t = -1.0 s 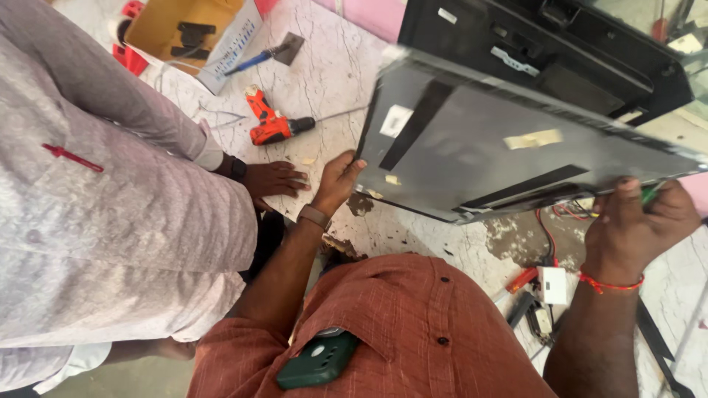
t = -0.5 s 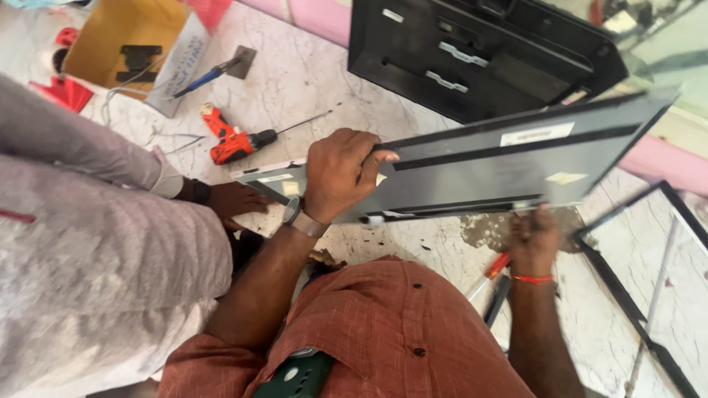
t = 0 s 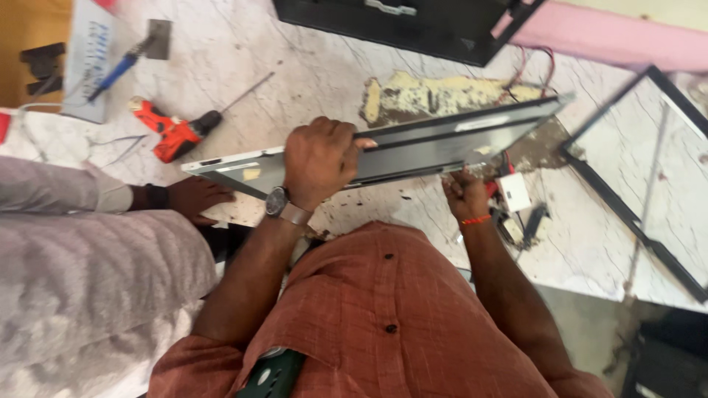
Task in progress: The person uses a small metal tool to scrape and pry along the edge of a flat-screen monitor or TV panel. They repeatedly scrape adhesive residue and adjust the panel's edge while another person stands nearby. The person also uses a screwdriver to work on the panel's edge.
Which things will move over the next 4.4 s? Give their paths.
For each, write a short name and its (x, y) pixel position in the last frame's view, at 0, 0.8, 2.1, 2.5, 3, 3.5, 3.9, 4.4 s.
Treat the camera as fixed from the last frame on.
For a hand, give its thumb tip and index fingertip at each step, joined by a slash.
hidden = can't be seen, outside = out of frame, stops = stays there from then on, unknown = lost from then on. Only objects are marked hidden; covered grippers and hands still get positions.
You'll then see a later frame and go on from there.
grey flat-screen display panel: (393, 153) (382, 159) (353, 172) (296, 105) (315, 95) (310, 84) (336, 78) (333, 78)
small green-handled screwdriver: hidden hidden (459, 134) (459, 141) (452, 155) (453, 140) (442, 141) (443, 140)
left hand: (352, 136)/(345, 142) (358, 149)/(349, 153) (219, 148)/(219, 154) outside (442, 7)/outside unknown
right hand: (455, 164)/(457, 158) (504, 177)/(494, 174) (434, 133)/(440, 124) (438, 137)/(439, 128) (440, 142)/(436, 135) (451, 146)/(439, 145) (443, 145)/(434, 143) (443, 147)/(433, 146)

